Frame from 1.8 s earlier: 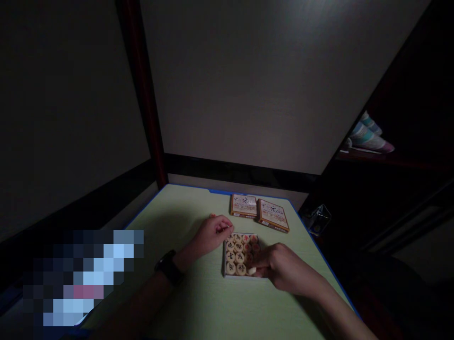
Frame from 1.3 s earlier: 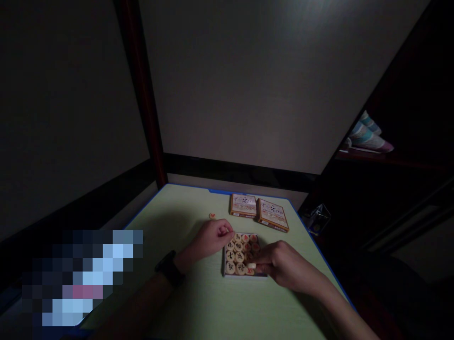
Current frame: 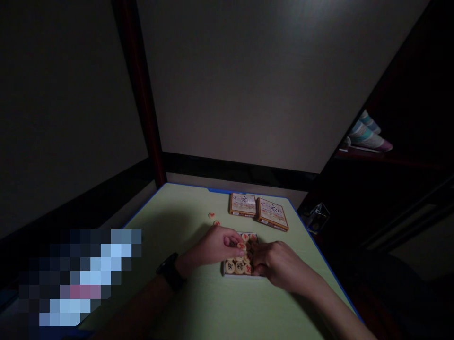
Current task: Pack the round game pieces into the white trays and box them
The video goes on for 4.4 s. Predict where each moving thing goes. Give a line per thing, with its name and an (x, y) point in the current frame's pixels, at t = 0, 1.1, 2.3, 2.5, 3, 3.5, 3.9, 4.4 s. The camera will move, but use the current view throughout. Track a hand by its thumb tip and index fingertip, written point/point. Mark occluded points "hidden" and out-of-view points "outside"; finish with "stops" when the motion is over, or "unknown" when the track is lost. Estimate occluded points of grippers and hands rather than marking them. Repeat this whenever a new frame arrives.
round wooden game piece: (241, 245) (247, 251) hidden hidden hidden (257, 256) stops
left hand: (243, 253)/(244, 247) (247, 255)/(252, 253) (231, 235)/(224, 242) (228, 228)/(221, 236) (199, 202)/(200, 206) (209, 221)/(218, 217) (212, 218)/(215, 217) (221, 222)/(222, 216)
right hand: (259, 268)/(258, 277) (246, 252)/(257, 267) (255, 269)/(267, 285) (258, 269)/(267, 282) (259, 269)/(269, 281) (262, 253)/(269, 264) (262, 243)/(269, 253) (259, 235)/(261, 249)

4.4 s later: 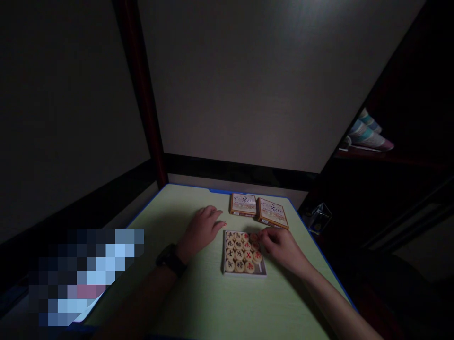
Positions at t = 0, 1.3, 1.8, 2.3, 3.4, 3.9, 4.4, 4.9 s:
round wooden game piece: hidden (234, 221) (260, 264) hidden (259, 267) stops
round wooden game piece: hidden (216, 215) (221, 224) stops
left hand: (222, 221)/(223, 216) (218, 216)/(223, 213) (222, 226)/(224, 225) (222, 227)/(223, 228) stops
right hand: (259, 234)/(261, 248) (236, 227)/(228, 225) (270, 268)/(257, 271) (267, 264)/(257, 272) (269, 263)/(265, 275) (267, 265)/(262, 276) (272, 265)/(269, 278) (270, 265)/(263, 274)

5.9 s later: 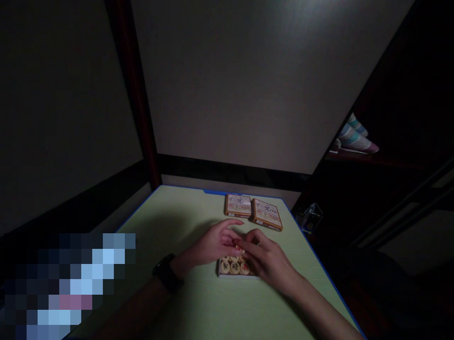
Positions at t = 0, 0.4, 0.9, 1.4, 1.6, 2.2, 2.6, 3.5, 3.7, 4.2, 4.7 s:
printed orange-edged box lid: (267, 213) (267, 213) (267, 213) (267, 213) (267, 213) (267, 213) (266, 213) (254, 231) (240, 250) (236, 255) (238, 256)
round wooden game piece: (238, 245) (247, 260) (258, 261) hidden hidden hidden hidden hidden hidden hidden hidden
left hand: (242, 255)/(243, 227) (244, 268)/(251, 239) (239, 274)/(252, 275) (235, 252)/(241, 253) (217, 227)/(219, 230) (225, 233)/(225, 240) (226, 234)/(226, 239) (221, 220)/(223, 233) (220, 218)/(222, 231) (231, 244)/(230, 234) (229, 263)/(230, 237)
right hand: (245, 253)/(233, 241) (246, 269)/(243, 265) (251, 280)/(255, 267) (250, 284)/(258, 269) (254, 278)/(259, 272) (271, 224)/(276, 217) (271, 231)/(265, 199) (259, 258)/(244, 216) (247, 285)/(230, 234) (242, 292)/(226, 242) (244, 278)/(235, 234)

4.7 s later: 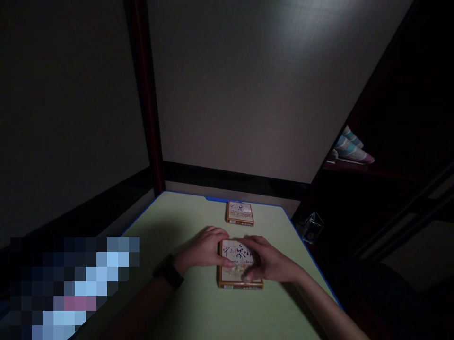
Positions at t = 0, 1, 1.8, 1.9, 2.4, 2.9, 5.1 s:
printed orange-edged box lid: (239, 263) (246, 243) (241, 209) (241, 209) (236, 227) (236, 228) (237, 223)
printed orange-edged game box: (240, 212) (240, 212) (240, 212) (244, 214) (240, 236) (238, 243) (236, 239)
left hand: (230, 270)/(231, 244) (235, 241)/(230, 225) (232, 209)/(231, 211) (232, 209)/(231, 211) (227, 226)/(223, 232) (222, 247)/(226, 231) unknown
right hand: (245, 286)/(236, 241) (252, 233)/(257, 225) (247, 203)/(247, 201) (247, 203)/(247, 201) (243, 216)/(244, 213) (245, 250)/(246, 232) (259, 233)/(260, 249)

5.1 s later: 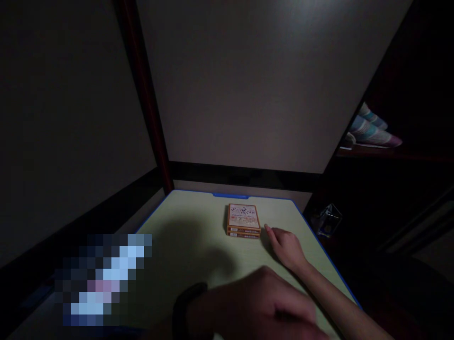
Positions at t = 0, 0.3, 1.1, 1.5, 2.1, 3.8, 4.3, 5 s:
printed orange-edged box lid: (243, 217) (243, 217) (243, 217) (243, 217) (244, 218) (208, 211) (204, 206) (235, 189)
right hand: (265, 227)/(268, 243) (265, 227)/(266, 239) (256, 235)/(260, 237) (258, 231)/(258, 233) (251, 218)/(253, 226) (211, 215)/(219, 192) (203, 232)/(195, 196) (232, 199)/(227, 175)

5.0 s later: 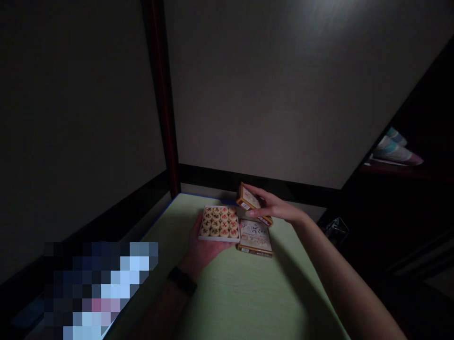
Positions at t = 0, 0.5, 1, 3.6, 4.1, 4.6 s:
white tray: (219, 225) (216, 223) (213, 221) (208, 209) (202, 207) (183, 207)
printed orange-edged box lid: (254, 204) (292, 230) stops
left hand: (205, 211)/(229, 210) (199, 210)/(226, 209) (197, 211)/(219, 207) (213, 206)/(209, 202) (203, 198)/(202, 198) (180, 198)/(182, 194)
right hand: (249, 214)/(242, 185) (289, 246)/(277, 214) (272, 230)/(267, 206) unknown

